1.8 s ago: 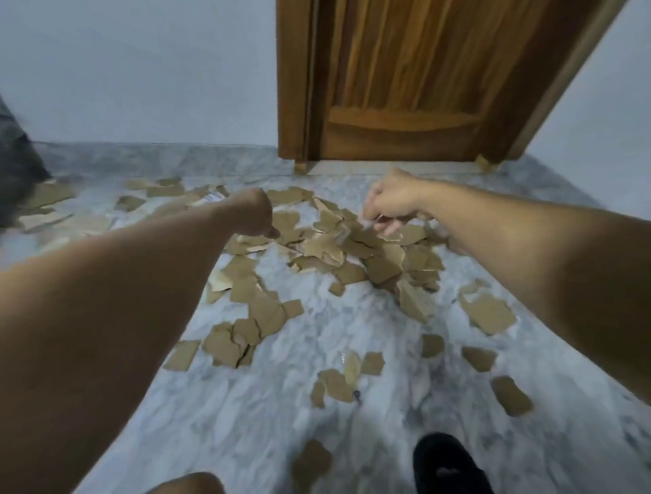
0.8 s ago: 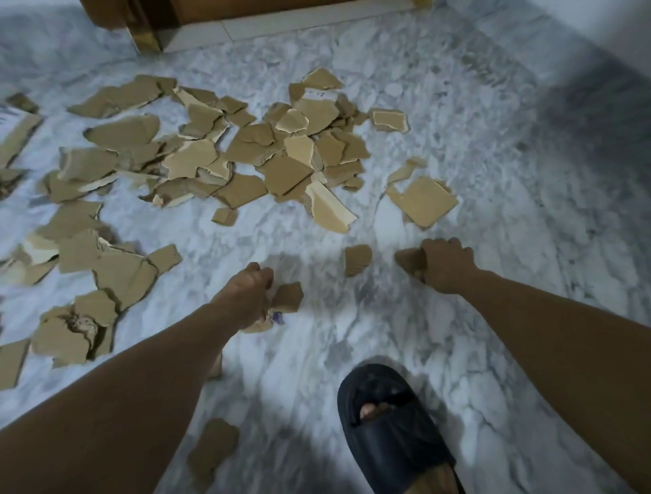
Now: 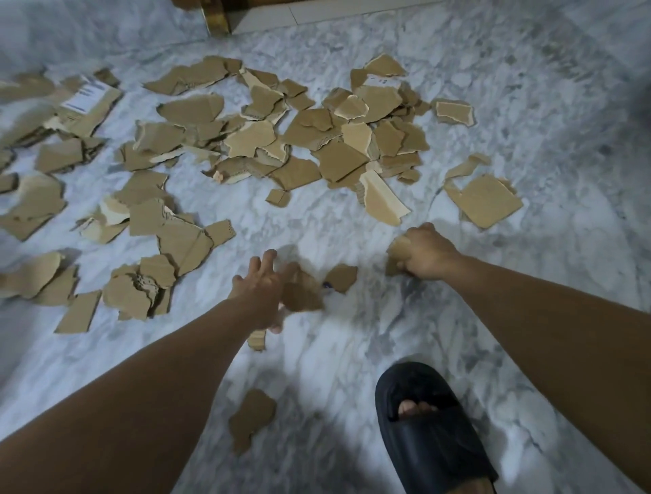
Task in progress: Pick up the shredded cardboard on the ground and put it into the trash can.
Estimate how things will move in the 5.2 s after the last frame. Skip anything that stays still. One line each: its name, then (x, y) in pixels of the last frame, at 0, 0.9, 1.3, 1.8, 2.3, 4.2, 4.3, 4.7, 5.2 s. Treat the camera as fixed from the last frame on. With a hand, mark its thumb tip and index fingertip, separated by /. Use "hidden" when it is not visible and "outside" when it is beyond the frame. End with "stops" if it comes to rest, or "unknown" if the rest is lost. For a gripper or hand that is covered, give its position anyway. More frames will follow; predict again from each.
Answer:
handful of small cardboard scraps: (295, 293) (265, 313) (249, 334) (261, 404) (145, 292) hidden outside hidden hidden
handful of brown and cream cardboard scraps: (399, 255) (339, 277) (311, 296) (295, 333) (193, 244) hidden outside hidden hidden
left hand: (280, 326)/(295, 266) (263, 333)/(263, 305) (230, 338)/(243, 342) (260, 407)/(251, 378) (138, 286)/(133, 285) unknown
right hand: (396, 264)/(399, 251) (338, 293)/(337, 263) (320, 309)/(308, 281) (307, 329)/(301, 311) (189, 256)/(205, 242) unknown

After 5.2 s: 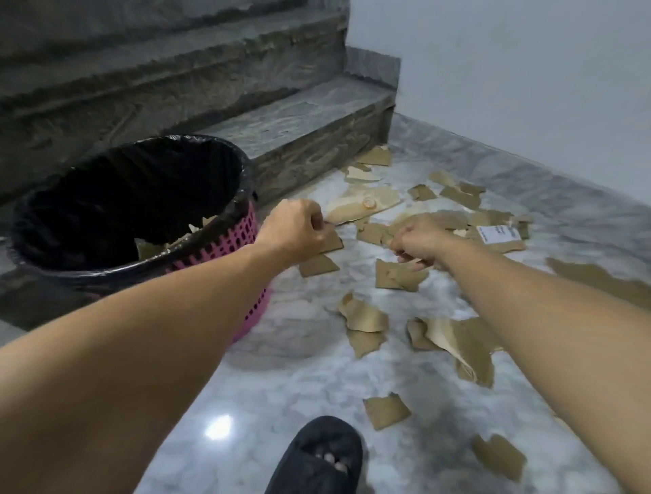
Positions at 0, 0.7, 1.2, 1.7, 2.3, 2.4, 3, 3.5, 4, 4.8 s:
curved brown cardboard scraps: (363, 322) (375, 331) (381, 336) (386, 339) (398, 328) (393, 309) (188, 126) hidden hidden hidden
bunch of cardboard scraps with pale torn face: (456, 342) (439, 337) (436, 342) (421, 348) (456, 342) (457, 327) (258, 129) hidden hidden hidden
stack of flat brown cardboard scraps: (499, 455) (499, 455) (499, 455) (499, 455) (499, 455) (499, 455) (499, 455) (499, 455) (499, 455) (511, 426)
left hand: (328, 224)/(315, 234) (358, 347)/(365, 310) (386, 351)/(365, 316) (387, 348)/(379, 318) (384, 330)/(384, 315) (384, 309)/(381, 294) (163, 118)/(169, 103) (137, 180)/(104, 166) (371, 315)/(357, 295) (385, 417)/(406, 403)
right hand: (390, 247)/(396, 247) (445, 368)/(452, 325) (439, 358)/(449, 320) (420, 362)/(427, 331) (451, 342)/(462, 318) (451, 328)/(465, 297) (254, 144)/(267, 130) (210, 159)/(225, 158) (441, 329)/(449, 324) (522, 431)/(536, 445)

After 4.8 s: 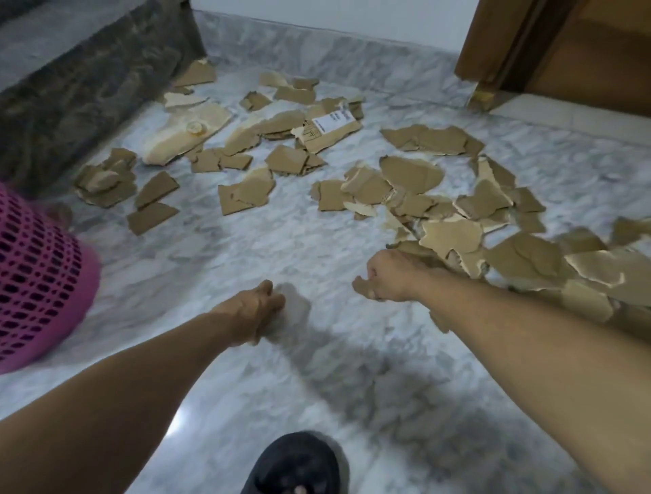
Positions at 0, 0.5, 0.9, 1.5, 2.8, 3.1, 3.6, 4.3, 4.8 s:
bunch of jagged cardboard scraps: (267, 318) (402, 230) (443, 231) (440, 248) (435, 303) (429, 303) (397, 200) outside outside
stack of flat brown cardboard scraps: (364, 287) (481, 242) (512, 259) (481, 300) (518, 350) (514, 348) (536, 260) outside outside
left hand: (256, 332)/(276, 311) (399, 242)/(385, 235) (435, 209)/(421, 202) (441, 236)/(429, 216) (465, 311)/(435, 265) (469, 308)/(438, 278) (440, 189)/(396, 155) outside outside
right hand: (370, 287)/(384, 292) (473, 249)/(495, 241) (499, 259)/(531, 242) (474, 268)/(492, 258) (523, 334)/(563, 320) (514, 340)/(523, 342) (536, 248)/(538, 235) outside outside

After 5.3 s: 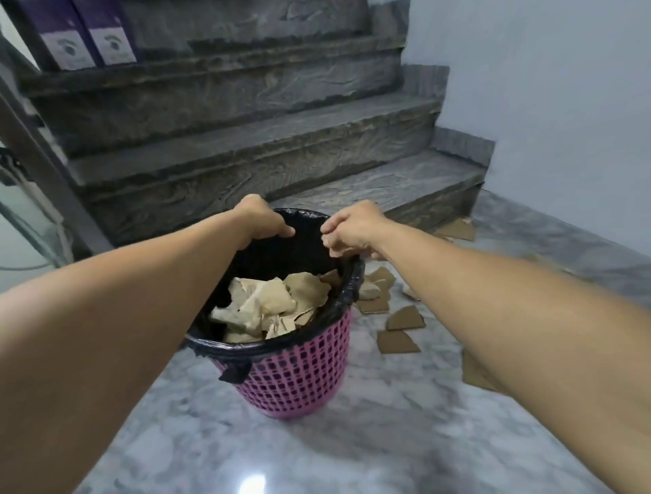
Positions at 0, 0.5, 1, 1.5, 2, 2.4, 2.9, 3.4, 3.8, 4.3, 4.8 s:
large pale cardboard piece with tape ring: (441, 280) (441, 280) (441, 280) (442, 279) (449, 281) (458, 298) (476, 328) (483, 327) (485, 299) (505, 380) (497, 383)
cardboard scraps with white shipping label: (609, 345) (609, 345) (609, 345) (602, 346) (551, 350) (549, 366) (554, 376) (576, 371) (605, 366) (583, 444) (574, 442)
left hand: (297, 229)/(271, 216) (419, 228)/(411, 223) (459, 333)/(449, 319) (462, 315)/(444, 282) (457, 301)/(431, 279) (466, 315)/(445, 290) (476, 347)/(453, 305) (483, 345)/(472, 333) (487, 320)/(477, 314) (506, 407)/(467, 355) (486, 409)/(471, 380)
right hand: (329, 248)/(324, 236) (477, 261)/(478, 254) (572, 358)/(583, 357) (596, 336)/(640, 343) (539, 346)/(575, 329) (550, 343)/(567, 336) (532, 336)/(544, 332) (579, 323)/(592, 318) (623, 327)/(635, 326) (574, 421)/(591, 401) (564, 429)/(565, 407)

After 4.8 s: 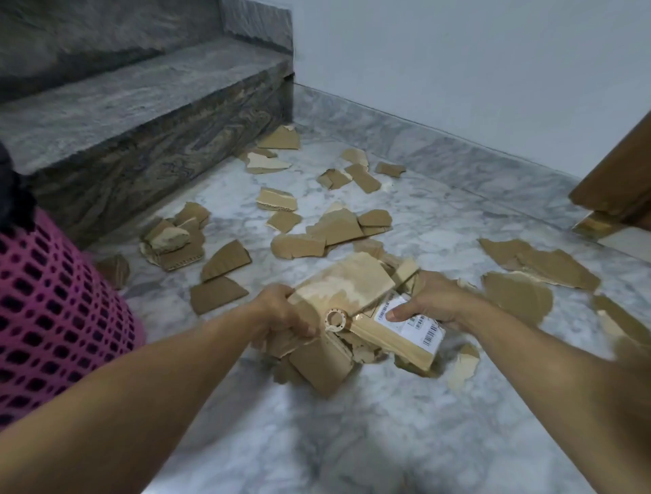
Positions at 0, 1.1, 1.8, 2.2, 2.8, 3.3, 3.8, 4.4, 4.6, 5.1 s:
large pale cardboard piece with tape ring: (331, 298) outside outside stops
cardboard scraps with white shipping label: (402, 326) outside hidden hidden hidden hidden outside stops
bunch of brown corrugated cardboard scraps: (221, 278) (221, 278) (221, 278) (221, 278) (229, 274) (226, 262) (160, 268) (108, 297) (97, 276) (108, 254)
bunch of creased cardboard scraps: hidden hidden (328, 328) (335, 313) (327, 291) (322, 288) (271, 262) (218, 279) (213, 271) (231, 269)
left hand: (317, 335)/(303, 306) outside (219, 175)/(206, 172) (250, 298)/(232, 275) (232, 306)/(213, 266) (225, 285)/(228, 280) (153, 279)/(158, 265) (102, 308)/(107, 304) (111, 271)/(105, 276) (112, 262)/(93, 271)
right hand: (389, 323)/(389, 299) outside (300, 260)/(309, 251) (332, 336)/(348, 305) (325, 299)/(322, 284) (321, 305)/(322, 275) (277, 267)/(275, 252) (219, 282)/(226, 282) (213, 272)/(219, 272) (238, 275)/(235, 254)

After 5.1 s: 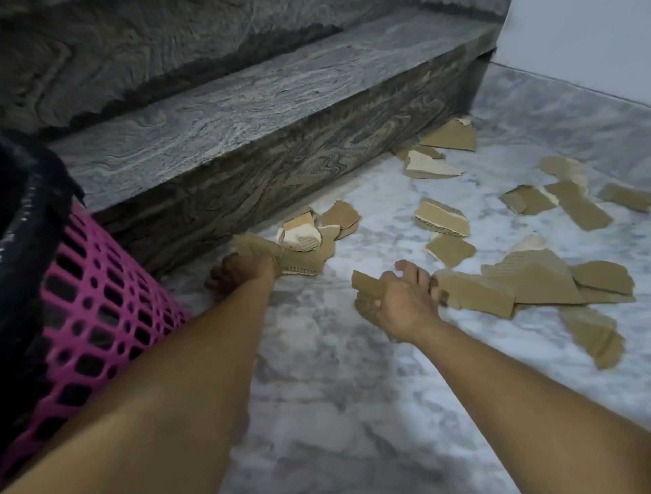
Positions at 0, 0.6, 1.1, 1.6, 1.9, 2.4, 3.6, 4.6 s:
bunch of brown corrugated cardboard scraps: (254, 251) (319, 222) (358, 248) (387, 279) (406, 298) (414, 327) outside (17, 298)
bunch of creased cardboard scraps: (374, 298) (453, 302) (520, 296) (543, 321) (548, 345) (562, 368) outside (89, 300)
left hand: (257, 261)/(239, 264) (312, 226)/(296, 224) (363, 265)/(346, 252) (393, 298)/(374, 241) (406, 314)/(387, 266) (405, 345)/(425, 264) outside outside
right hand: (381, 309)/(381, 279) (460, 291)/(460, 272) (509, 290)/(509, 255) (535, 339)/(504, 262) (535, 369)/(530, 295) (545, 386)/(539, 311) unknown

